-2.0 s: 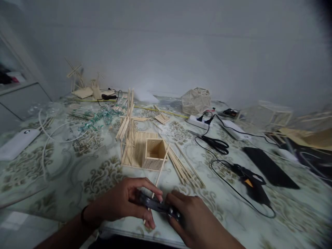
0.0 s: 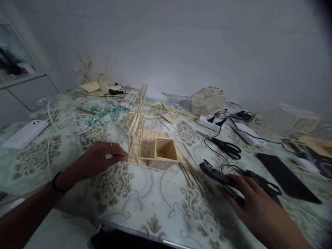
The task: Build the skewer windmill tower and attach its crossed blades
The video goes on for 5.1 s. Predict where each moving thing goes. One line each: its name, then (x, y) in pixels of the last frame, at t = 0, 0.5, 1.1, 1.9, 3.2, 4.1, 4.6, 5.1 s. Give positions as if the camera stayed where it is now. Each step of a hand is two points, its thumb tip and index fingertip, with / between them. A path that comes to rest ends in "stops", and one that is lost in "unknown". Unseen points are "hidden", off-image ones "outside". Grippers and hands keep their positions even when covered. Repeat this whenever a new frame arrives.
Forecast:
black cutting pliers: (229, 184) (203, 175) stops
long bamboo skewer: (153, 159) (161, 146) (150, 143) (150, 147) (138, 145) (141, 144) (137, 148) (134, 151)
left hand: (126, 158)/(127, 159) (135, 142)/(133, 144) (132, 144)/(130, 136) (131, 142)/(128, 143) stops
right hand: (220, 187)/(223, 179) (211, 163)/(209, 154) (165, 145)/(160, 143) (158, 144)/(156, 144) (141, 145)/(142, 145) (144, 145)/(141, 146) (145, 156)/(140, 157) (139, 161)/(136, 165)

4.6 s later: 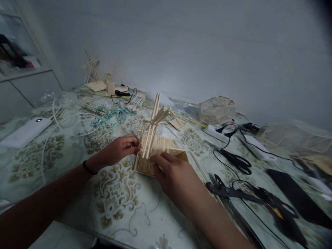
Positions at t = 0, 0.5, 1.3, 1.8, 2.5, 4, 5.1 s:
long bamboo skewer: (148, 157) (144, 159) (145, 169) (159, 151) (154, 156) (172, 216) (204, 183)
left hand: (142, 150)/(139, 150) (141, 149)/(140, 150) (136, 164)/(135, 163) (139, 151)/(136, 152) (140, 153)/(139, 151) (143, 192)/(141, 200) (173, 208)/(174, 210)
right hand: (156, 166)/(150, 167) (148, 171)/(146, 175) (159, 183)/(147, 180) (172, 157)/(167, 158) (162, 159)/(160, 164) (199, 233)/(192, 237) unknown

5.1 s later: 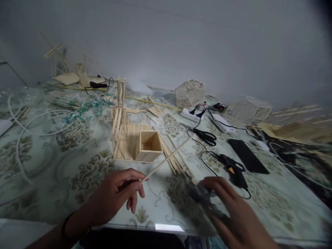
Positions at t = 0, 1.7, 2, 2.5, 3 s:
long bamboo skewer: (169, 157) hidden (157, 173) (159, 171) (160, 169)

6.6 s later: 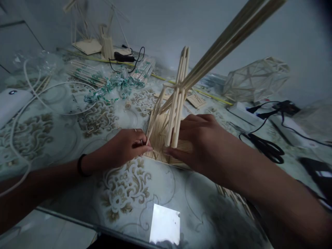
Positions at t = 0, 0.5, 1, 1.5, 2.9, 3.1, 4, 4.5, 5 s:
black cutting pliers: (256, 189) (264, 194) stops
short bamboo skewer piece: (155, 149) (155, 150) (152, 148) (150, 147) (151, 140) stops
skewer windmill model with box: (171, 128) (171, 128) (173, 146) (170, 128) (170, 115) stops
left hand: (151, 148)/(140, 153) (151, 150)/(144, 154) (149, 147)/(144, 155) (151, 142)/(143, 145) (150, 142)/(143, 143) (150, 141)/(144, 145) (146, 140)/(142, 147) (148, 140)/(142, 146) (148, 142)/(143, 145)

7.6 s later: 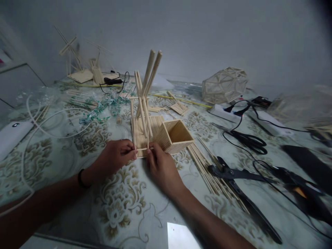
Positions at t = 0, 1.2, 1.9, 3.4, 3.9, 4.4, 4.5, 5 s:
short bamboo skewer piece: (142, 149) (142, 150) (144, 149) hidden (149, 179) (155, 180) (155, 181) (156, 182)
black hot glue gun: (301, 193) (301, 193) (301, 193) (330, 202) (319, 209) (292, 225) (229, 210) (191, 195)
left hand: (137, 152)/(135, 155) (138, 153)/(135, 155) (141, 152)/(142, 151) (154, 178)/(160, 182) (147, 178)/(150, 183) (152, 180)/(155, 182) (153, 180)/(155, 184) (153, 181)/(155, 186)
right hand: (148, 150)/(145, 153) (148, 150)/(145, 151) (149, 150)/(145, 151) (318, 186)/outside unknown

